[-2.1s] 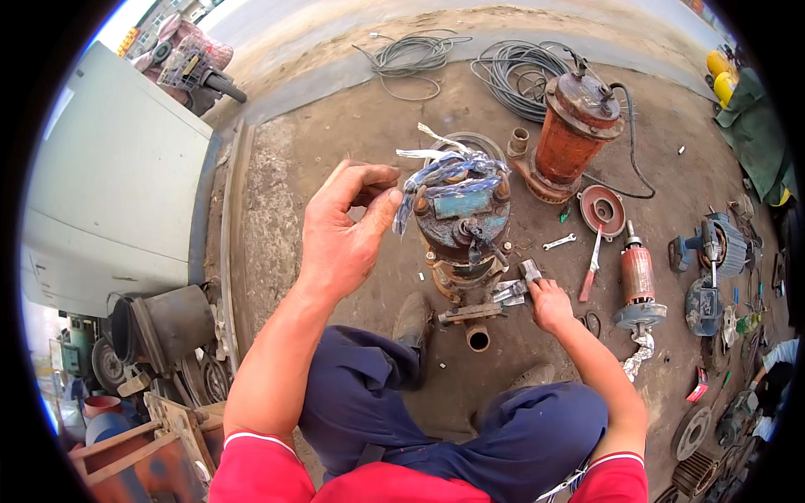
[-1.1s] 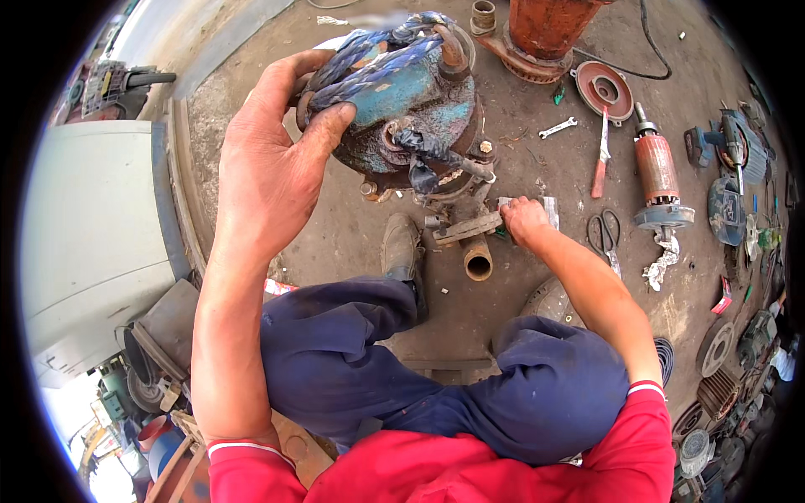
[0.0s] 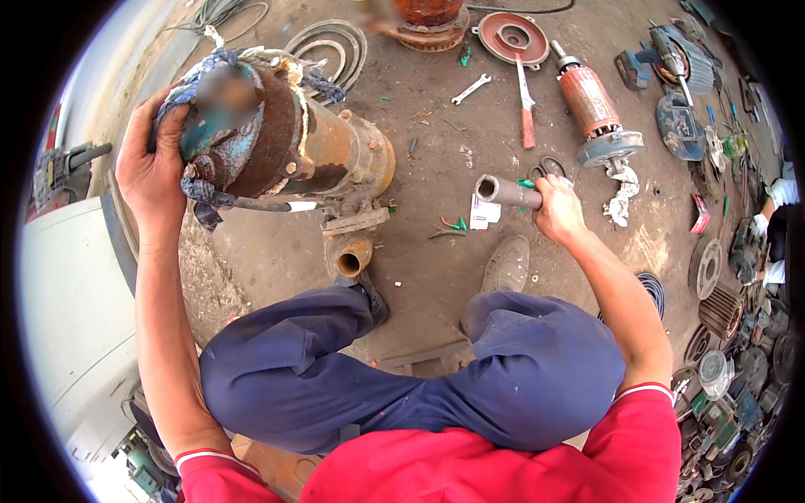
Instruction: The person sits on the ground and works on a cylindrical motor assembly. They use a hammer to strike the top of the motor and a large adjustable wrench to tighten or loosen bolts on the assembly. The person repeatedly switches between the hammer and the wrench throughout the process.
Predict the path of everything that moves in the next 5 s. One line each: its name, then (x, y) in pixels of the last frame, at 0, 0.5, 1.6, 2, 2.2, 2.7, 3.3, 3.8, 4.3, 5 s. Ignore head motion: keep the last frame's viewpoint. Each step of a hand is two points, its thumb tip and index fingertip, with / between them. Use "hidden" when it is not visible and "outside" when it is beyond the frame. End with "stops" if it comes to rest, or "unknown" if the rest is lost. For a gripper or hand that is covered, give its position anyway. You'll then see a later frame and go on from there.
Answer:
rusty teal pump motor with rope handle: (283, 148) (297, 143) (279, 138) (323, 113) (334, 114) (308, 129) stops
steel-handled sledge hammer: (518, 194) (550, 256) (532, 276) stops
large black-handled scissors: (548, 171) (548, 171) (548, 171) (548, 171) (548, 171) (552, 193) (575, 207) (489, 292) (424, 272) (460, 250)
short black cable with white band: (270, 205) (270, 205) (270, 205) (270, 205) (270, 205) (270, 205) (270, 205) (270, 205) (270, 205) (430, 110)
left hand: (180, 106)/(175, 89) (195, 93)/(190, 79) (202, 64)/(202, 51) (210, 60)/(204, 34) (208, 60)/(202, 32) (207, 184)/(144, 103) (439, 321)/(464, 257) (505, 355)/(463, 315) (426, 235)/(473, 226) (386, 102)/(386, 89)
right hand: (541, 209)/(538, 192) (554, 293)/(562, 283) (274, 22)/(259, 50) outside/(315, 6) (473, 83)/(470, 74) (563, 233)/(574, 224) (601, 208)/(607, 209) (577, 362)/(576, 317) (419, 341)/(428, 297) (435, 296)/(466, 258)

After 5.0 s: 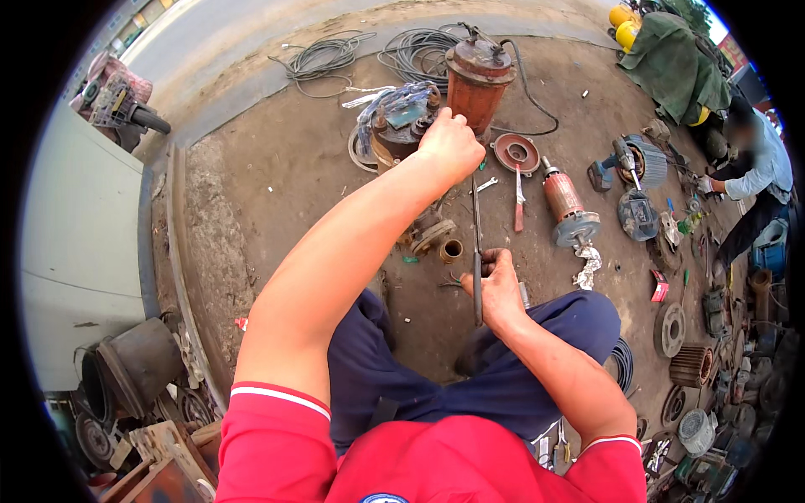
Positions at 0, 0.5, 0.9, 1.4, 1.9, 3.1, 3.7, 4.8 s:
large black-handled scissors: (478, 258) (472, 216) (450, 148) (460, 158) (576, 164) (615, 396) (684, 248) (586, 217)
short black cable with white band: (481, 165) (498, 37) (508, 47) (495, 9) (542, 168) hidden hidden hidden
left hand: (456, 161)/(456, 156) (451, 85)/(439, 80) (461, 86)/(450, 79) (448, 62)/(435, 55) (536, 196)/(522, 186) (508, 214)/(501, 207) (470, 196)/(464, 183) (378, 118)/(375, 109)
right hand: (463, 277)/(482, 260) (471, 241)/(486, 208) (466, 166)/(469, 142) (477, 178)/(481, 163) (551, 155)/(561, 147) (632, 384)/(630, 385) (686, 224)/(672, 205) (578, 209)/(569, 187)

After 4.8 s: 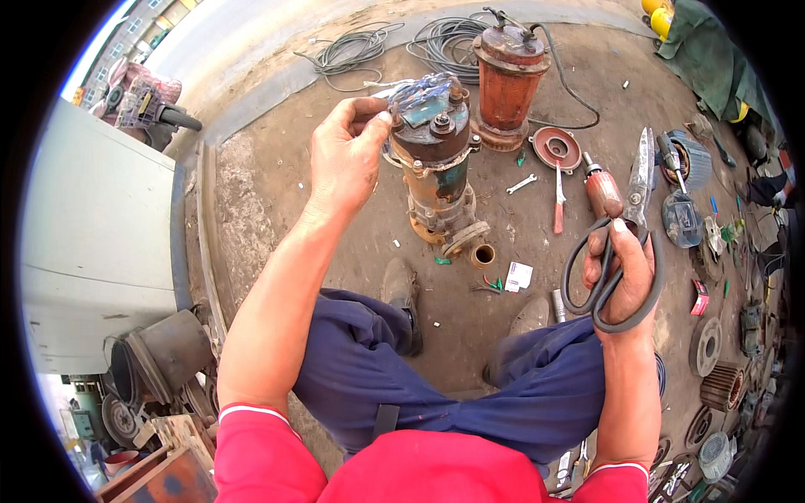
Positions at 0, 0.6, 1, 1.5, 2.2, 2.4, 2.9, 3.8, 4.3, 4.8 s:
steel-handled sledge hammer: (558, 308) (558, 308) (558, 308) (564, 339) (586, 346) (593, 348) (619, 191) (530, 142) (515, 119) (519, 128)
large black-handled scissors: (625, 239) (707, 281) (599, 370) (617, 356) (617, 356) (617, 356) hidden hidden hidden hidden
left hand: (385, 118)/(384, 107) (364, 110)/(369, 118) (385, 124)/(385, 115) (412, 100)/(405, 90) (419, 115)/(407, 97) (420, 108)/(416, 95) (419, 111)/(419, 97) (419, 130)/(425, 106) stops
right hand: (617, 224)/(608, 196) (705, 261)/(700, 249) (584, 373)/(596, 372) (567, 356)/(548, 354) (580, 353)/(571, 350) (603, 334)/(600, 337) (604, 168)/(606, 166) (480, 130)/(492, 118) (461, 107)/(473, 109) (467, 96)/(478, 111)

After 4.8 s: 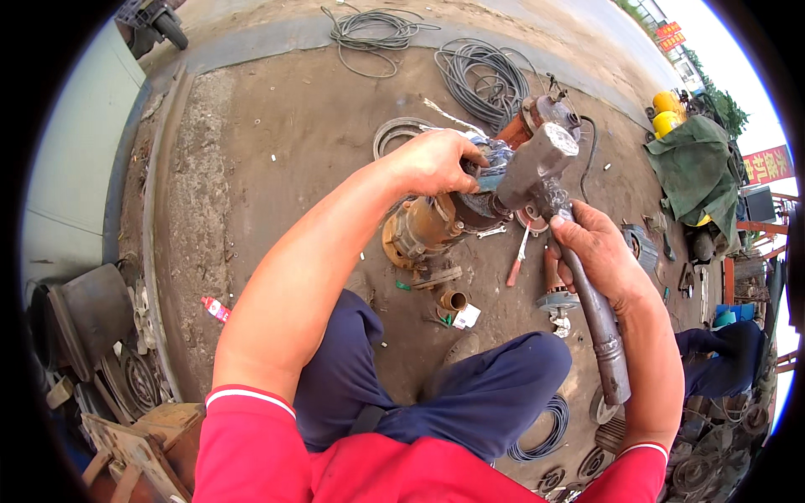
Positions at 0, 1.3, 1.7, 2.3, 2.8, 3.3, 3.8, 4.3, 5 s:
steel-handled sledge hammer: (569, 245) (546, 271) (554, 258) (571, 245) (586, 250) (545, 270) (549, 273) (558, 254) (568, 241)
right hand: (558, 214)/(552, 222) (538, 262)/(540, 242) (539, 247)/(541, 222) (558, 208)/(550, 213) (580, 224)/(568, 222) (536, 253)/(533, 241) (529, 270)/(540, 240) (543, 231)/(542, 209) (559, 210)/(549, 210)

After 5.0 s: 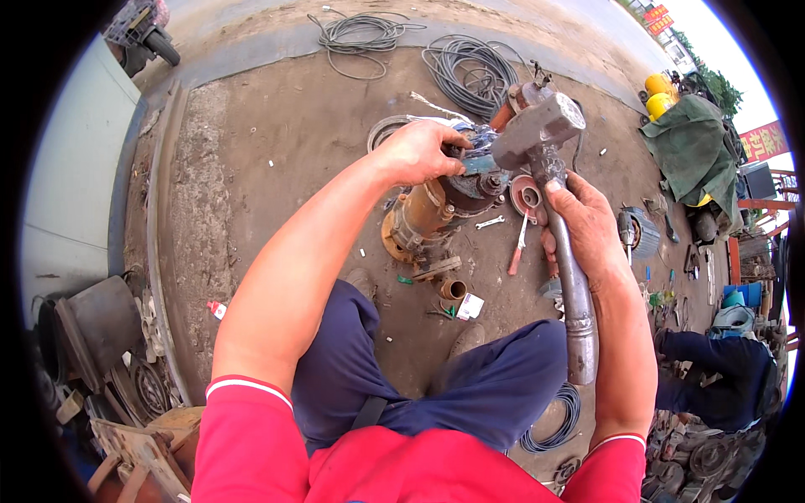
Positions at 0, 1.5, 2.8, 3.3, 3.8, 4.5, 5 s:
steel-handled sledge hammer: (558, 214) (505, 230) (556, 225) (542, 214) (557, 234) (602, 309) (507, 397)
left hand: (457, 172)/(464, 149) (443, 176)/(453, 152) (454, 169)/(463, 146) (457, 171)/(468, 147) (455, 171)/(466, 147) (452, 158)/(458, 123) (442, 130)/(434, 92)
right hand: (547, 184)/(538, 187) (504, 211)/(511, 187) (546, 215)/(545, 190) (534, 184)/(527, 179) (555, 202)/(545, 205) (599, 293)/(604, 269) (510, 390)/(520, 384)

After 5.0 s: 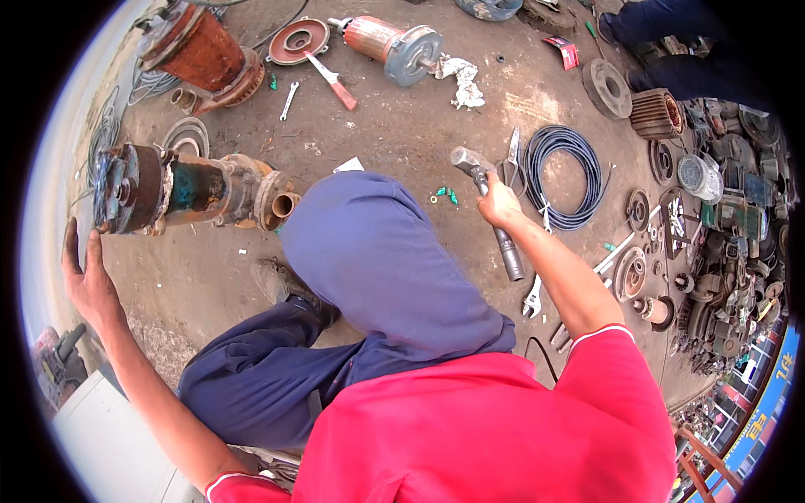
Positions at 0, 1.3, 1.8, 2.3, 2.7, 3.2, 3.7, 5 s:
rusty teal pump motor with rope handle: (189, 189) (189, 189) (189, 189) (189, 189) (189, 189) (178, 171) (179, 167) (189, 187)
steel-handled sledge hammer: (491, 204) (471, 163) hidden hidden hidden hidden hidden hidden
large silver adjustable wrench: (535, 294) (547, 208) hidden (82, 395) (83, 343) (84, 304) (79, 289) (83, 277)
left hand: (88, 231)/(72, 222) (164, 174)/(129, 145) (390, 204)/(388, 193) (269, 261)/(266, 271) (149, 240)/(155, 245) (139, 216)/(144, 197) (138, 223)/(142, 196) (113, 187)/(104, 179)
right hand: (480, 199)/(488, 181) (528, 232)/(534, 222) (357, 67)/(323, 45) (175, 154)/(186, 163) (165, 208)/(165, 202) (153, 181)/(166, 188) (152, 188)/(166, 192) (149, 193)/(165, 193)

